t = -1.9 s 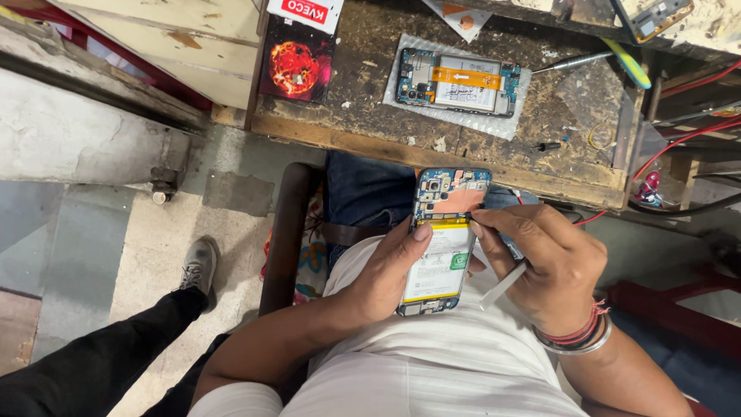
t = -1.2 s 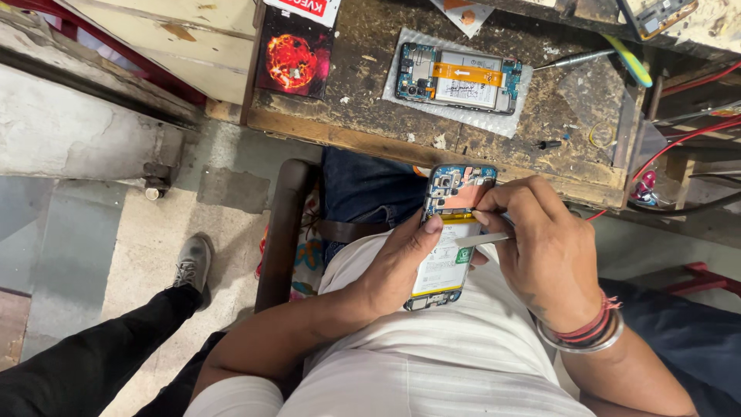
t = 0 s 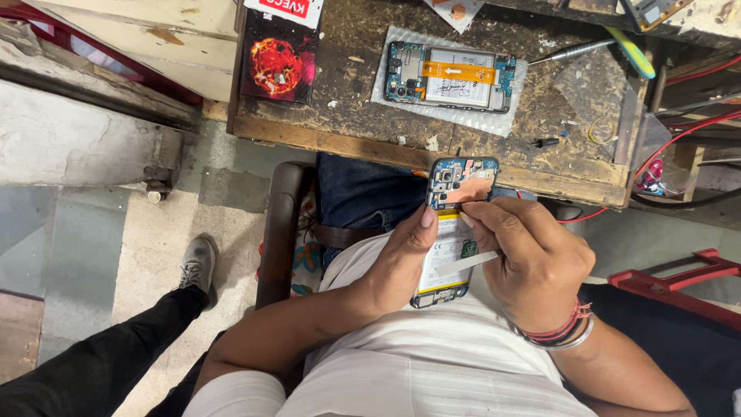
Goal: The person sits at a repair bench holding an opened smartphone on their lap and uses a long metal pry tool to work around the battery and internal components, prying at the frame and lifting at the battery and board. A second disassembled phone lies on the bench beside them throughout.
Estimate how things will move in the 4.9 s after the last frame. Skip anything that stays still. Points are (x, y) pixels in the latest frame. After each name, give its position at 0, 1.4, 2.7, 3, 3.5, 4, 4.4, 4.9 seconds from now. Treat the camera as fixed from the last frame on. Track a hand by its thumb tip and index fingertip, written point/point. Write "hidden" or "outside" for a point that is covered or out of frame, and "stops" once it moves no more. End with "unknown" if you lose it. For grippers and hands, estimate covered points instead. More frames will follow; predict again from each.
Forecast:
opened smartphone with yellow-edged battery and copper shield: (453, 233) (451, 236) (453, 242) (446, 236) (438, 243) (437, 246) stops
long metal tweezers (pry tool): (469, 262) (475, 260) (469, 294) (515, 277) (593, 247) (599, 261) (591, 266) (576, 280)
left hand: (427, 211)/(473, 201) (424, 215)/(469, 207) (440, 227)/(475, 210) (436, 215)/(466, 205) (432, 222)/(462, 213) (440, 228)/(460, 222) (441, 234)/(460, 228) (441, 242)/(455, 230)
right hand: (467, 218)/(472, 202) (459, 216)/(465, 203) (461, 237)/(459, 225) (508, 224)/(510, 214) (547, 244)/(547, 234) (533, 254)/(553, 246) (525, 256)/(539, 251) (510, 255)/(525, 249)

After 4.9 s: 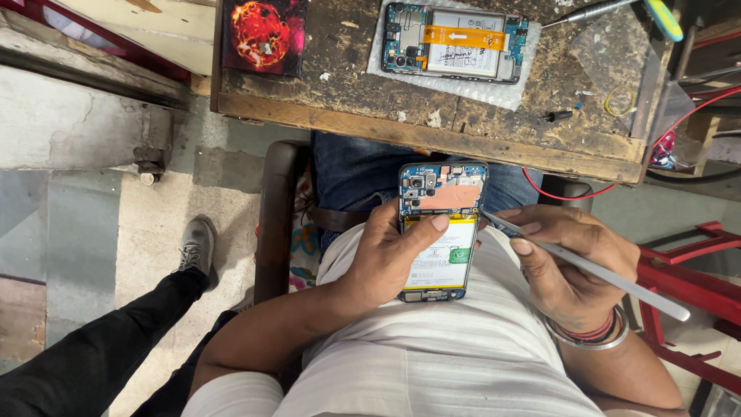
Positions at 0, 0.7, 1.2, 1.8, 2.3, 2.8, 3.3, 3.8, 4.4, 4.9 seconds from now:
long metal tweezers (pry tool): (586, 264) (577, 265) (566, 265) (559, 221) (565, 244) (548, 218) (543, 213) stops
left hand: (442, 224)/(457, 211) (444, 224)/(457, 211) (445, 222)/(458, 205) (446, 224)/(468, 200) (447, 223)/(461, 196) (433, 216)/(434, 169) (422, 221)/(420, 166) (418, 226)/(421, 164) (413, 218)/(387, 150) (415, 212)/(394, 148)
right hand: (515, 237)/(532, 231) (504, 235)/(521, 229) (507, 234)/(517, 233) (526, 230)/(535, 218) (522, 237)/(528, 230) (523, 229)/(529, 222) (517, 224)/(524, 217) stops

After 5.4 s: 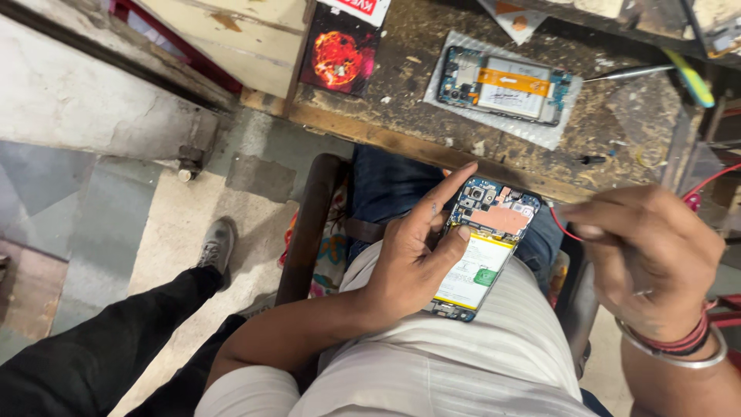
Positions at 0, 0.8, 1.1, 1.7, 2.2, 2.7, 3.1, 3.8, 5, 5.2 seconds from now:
opened smartphone with yellow-edged battery and copper shield: (479, 248) (491, 252) (491, 255) (494, 260) (495, 257) (497, 237) (495, 218) (493, 224) (488, 240) (488, 242)
long metal tweezers (pry tool): (550, 249) (514, 244) (498, 246) (477, 234) (506, 218) (562, 204) hidden hidden (588, 214) (590, 213)
left hand: (467, 232)/(467, 165) (488, 237)/(487, 166) (492, 241)/(491, 179) (493, 243)/(496, 206) (494, 239)/(497, 190) (496, 221)/(502, 174) (487, 204)/(493, 161) (486, 213)/(489, 170) (502, 237)/(521, 185) (500, 242)/(523, 191)
right hand: (580, 220)/(578, 207) (548, 222)/(505, 196) (542, 221)/(495, 192) (518, 225)/(497, 192) (537, 208)/(511, 184) (540, 196)/(518, 175) (546, 197)/(558, 178) (533, 216)/(539, 192) (548, 226)/(541, 204) (548, 227)/(540, 203)

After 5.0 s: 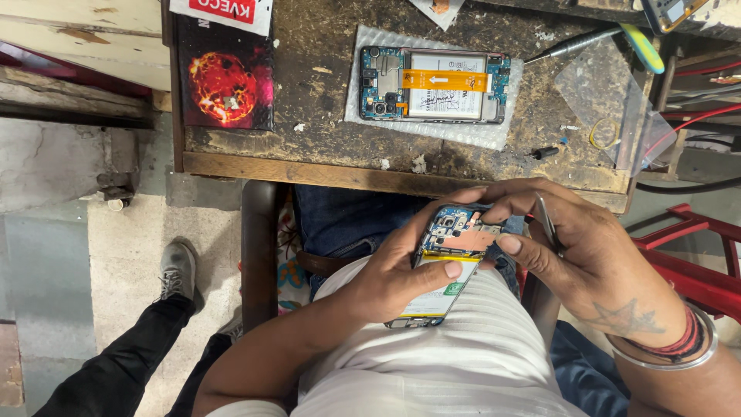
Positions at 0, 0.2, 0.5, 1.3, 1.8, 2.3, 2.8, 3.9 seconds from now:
opened smartphone with yellow-edged battery and copper shield: (447, 266) (448, 267) (442, 268) (435, 278) (432, 281) stops
long metal tweezers (pry tool): (548, 224) (549, 223) (545, 229) (532, 236) (522, 237) (515, 238) (505, 242) (595, 228)
left hand: (461, 266)/(473, 194) (459, 271)/(477, 196) (454, 266)/(475, 202) (406, 255)/(482, 207) (412, 268)/(490, 218) (400, 273)/(490, 214) (395, 280)/(481, 212) (397, 281)/(485, 223)
right hand: (507, 242)/(497, 215) (507, 245)/(496, 215) (500, 249)/(495, 213) (492, 252)/(481, 226) (484, 257)/(477, 226) (476, 257)/(471, 229) (471, 259)/(464, 228) (517, 243)/(536, 228)

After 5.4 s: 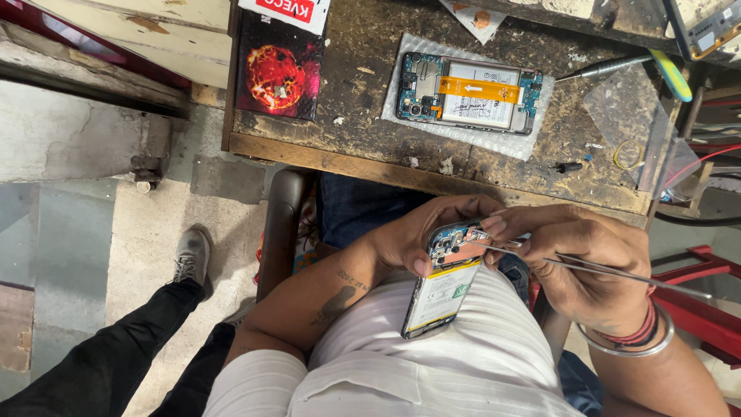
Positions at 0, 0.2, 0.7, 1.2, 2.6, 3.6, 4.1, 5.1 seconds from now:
opened smartphone with yellow-edged battery and copper shield: (445, 279) (445, 279) (448, 280) (451, 278) (454, 282) (453, 283) (454, 283) (423, 273)
long metal tweezers (pry tool): (596, 270) (588, 273) (604, 212) (579, 170) (533, 146) (571, 241) (569, 229) (496, 327)
left hand: (421, 270)/(503, 225) (421, 270)/(504, 221) (423, 272)/(501, 230) (425, 273)/(501, 228) (429, 276)/(506, 230) (432, 275)/(509, 225) (435, 275)/(504, 231) (385, 268)/(456, 208)
right hand: (519, 250)/(528, 251) (520, 252)/(526, 253) (527, 229)/(531, 223) (525, 208)/(517, 198) (506, 199)/(492, 190) (519, 241)/(524, 237) (512, 237)/(512, 237) (477, 280)/(469, 256)

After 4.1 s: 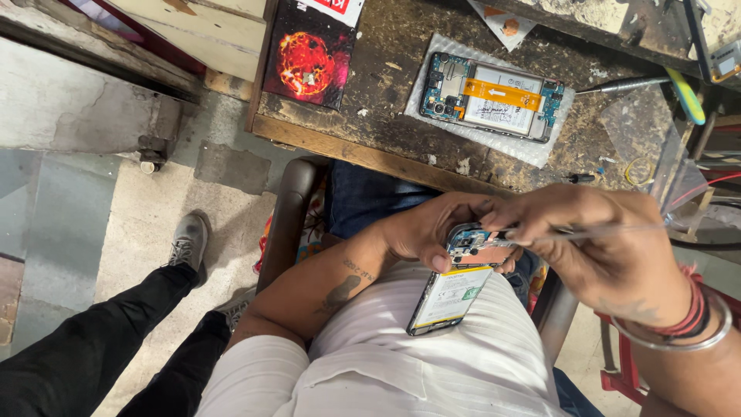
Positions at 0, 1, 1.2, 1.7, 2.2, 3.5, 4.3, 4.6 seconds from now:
opened smartphone with yellow-edged battery and copper shield: (459, 280) (429, 268) stops
long metal tweezers (pry tool): (581, 234) (496, 328) (468, 320) (453, 317) (445, 317) (442, 313) (443, 319) (441, 328)
left hand: (443, 270)/(510, 235) (394, 258)/(466, 209) (393, 260)/(461, 210) (398, 265)/(461, 208) (399, 258)/(457, 203) (399, 253)/(452, 197) (390, 260)/(447, 200) (399, 262)/(449, 204)
right hand: (524, 238)/(524, 238) (479, 281)/(476, 256) (457, 283)/(457, 249) (447, 283)/(447, 245) (442, 289)/(443, 245) (436, 295)/(428, 250) (430, 298)/(428, 251) (429, 306)/(425, 264)

